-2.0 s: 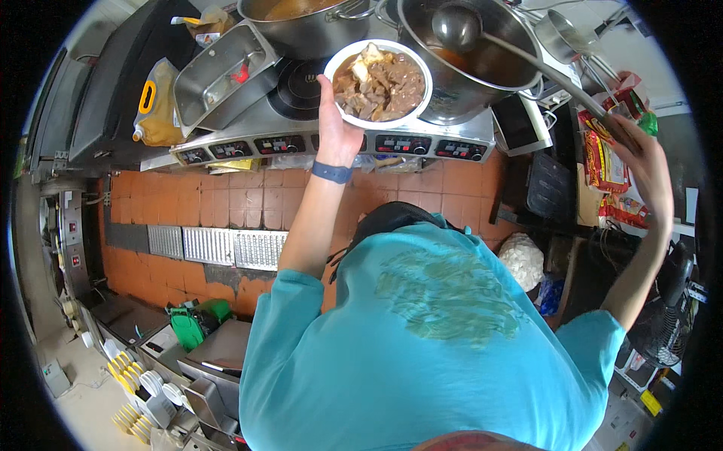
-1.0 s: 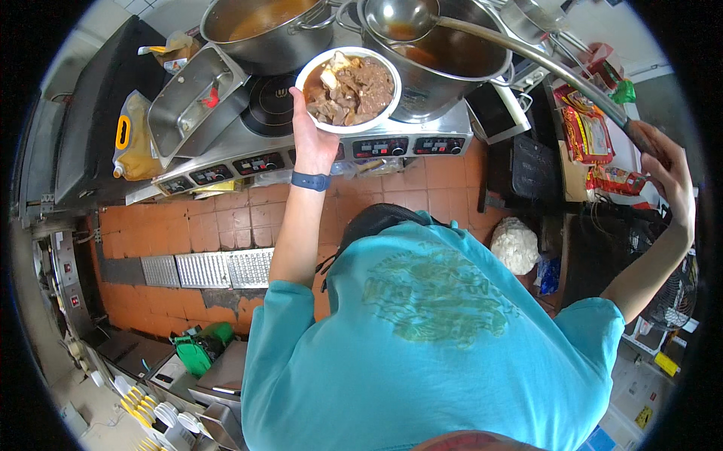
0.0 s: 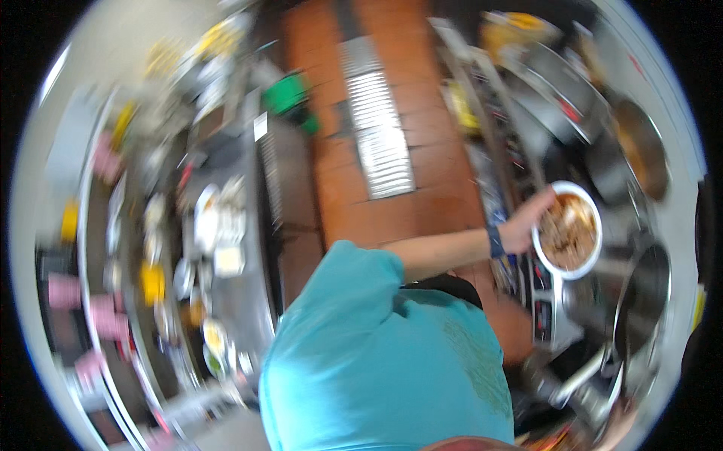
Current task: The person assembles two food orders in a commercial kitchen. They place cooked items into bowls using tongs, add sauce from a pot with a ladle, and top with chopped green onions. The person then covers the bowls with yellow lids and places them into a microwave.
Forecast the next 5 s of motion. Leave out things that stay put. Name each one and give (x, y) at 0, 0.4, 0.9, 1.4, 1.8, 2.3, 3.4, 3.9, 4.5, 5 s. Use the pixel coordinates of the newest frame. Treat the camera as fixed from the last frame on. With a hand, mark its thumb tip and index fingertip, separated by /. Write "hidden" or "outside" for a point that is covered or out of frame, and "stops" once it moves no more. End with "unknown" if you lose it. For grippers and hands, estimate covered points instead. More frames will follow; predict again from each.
white bowl of beef stew: (567, 230) (468, 220) (325, 254) (258, 287) (252, 311) (251, 322) (242, 327) stops
small metal spoon: hidden hidden (216, 336) (216, 336) (216, 336) (216, 336) (225, 328) (222, 322) (209, 337) hidden
left hand: (549, 190)/(567, 201) (427, 201)/(453, 194) (291, 253)/(311, 238) (245, 305)/(255, 289) (246, 331)/(255, 326) (255, 339)/(258, 335) (230, 343)/(229, 339) (229, 355)/(231, 353) (237, 373)/(238, 369) (263, 396)/(262, 393)
right hand: (630, 372)/(640, 361) (657, 282)/(663, 271) (390, 247)/(386, 243) (278, 267)/(279, 267) (265, 290)/(264, 289) (255, 301)/(256, 299) (230, 321)/(234, 318) (228, 311)/(232, 311) (216, 331)/(215, 327) (226, 345)/(225, 341)

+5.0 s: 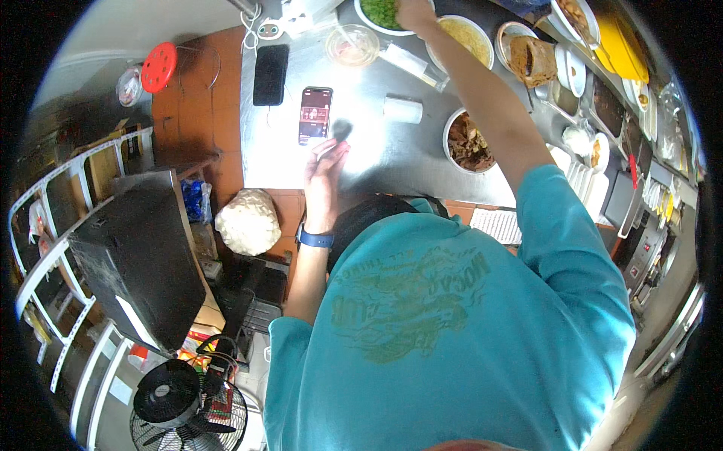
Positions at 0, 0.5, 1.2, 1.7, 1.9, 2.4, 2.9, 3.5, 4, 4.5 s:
white bowl of beef stew: (470, 141) (470, 141) (471, 138) (477, 128) (482, 119) (487, 108) stops
long-handled chili sauce ladle: (526, 82) (526, 82) (526, 82) (547, 75) (536, 77) (534, 76) (556, 89) (558, 134) (524, 150) (552, 134)
pinch of chopped green herbs: hidden (454, 40) (488, 143) (495, 134) (501, 125) (505, 114) (506, 112) (510, 113) stops
left hand: (332, 155)/(334, 140) (368, 138)/(374, 130) (444, 148)/(438, 140) (447, 133)/(442, 126) (453, 126)/(447, 119) (460, 116)/(452, 108) (463, 115)/(454, 106) (458, 116)/(464, 112) stops
right hand: (397, 7)/(402, 5) (460, 31)/(453, 26) (535, 117)/(519, 123) (540, 94)/(541, 92) (534, 110)/(535, 106) (542, 88)/(535, 87) (570, 104)/(565, 103) (583, 174)/(575, 183) (529, 205)/(530, 200) (574, 185)/(564, 176)

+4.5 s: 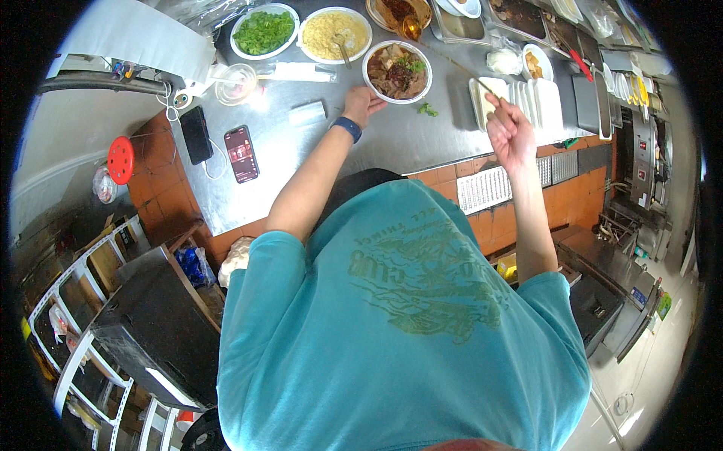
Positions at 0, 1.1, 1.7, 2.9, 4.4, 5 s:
white bowl of beef stew: (396, 72) (386, 88) (386, 88) (386, 88) (367, 95) (376, 106)
long-handled chili sauce ladle: (452, 61) hidden (409, 36) stops
pinch of chopped green herbs: hidden hidden hidden (393, 83) (365, 96) (376, 107)
round yellow lid: hidden hidden hidden hidden outside (429, 112)
left hand: (372, 91)/(380, 90) (326, 149)/(331, 138) (266, 167)/(276, 158) (363, 119)/(354, 103) (346, 122)/(334, 111) (363, 137)/(354, 121)
right hand: (503, 98)/(486, 94) (270, 32)/(271, 28) (281, 13)/(282, 14) (427, 84)/(425, 76) outside (462, 126)/(457, 119)

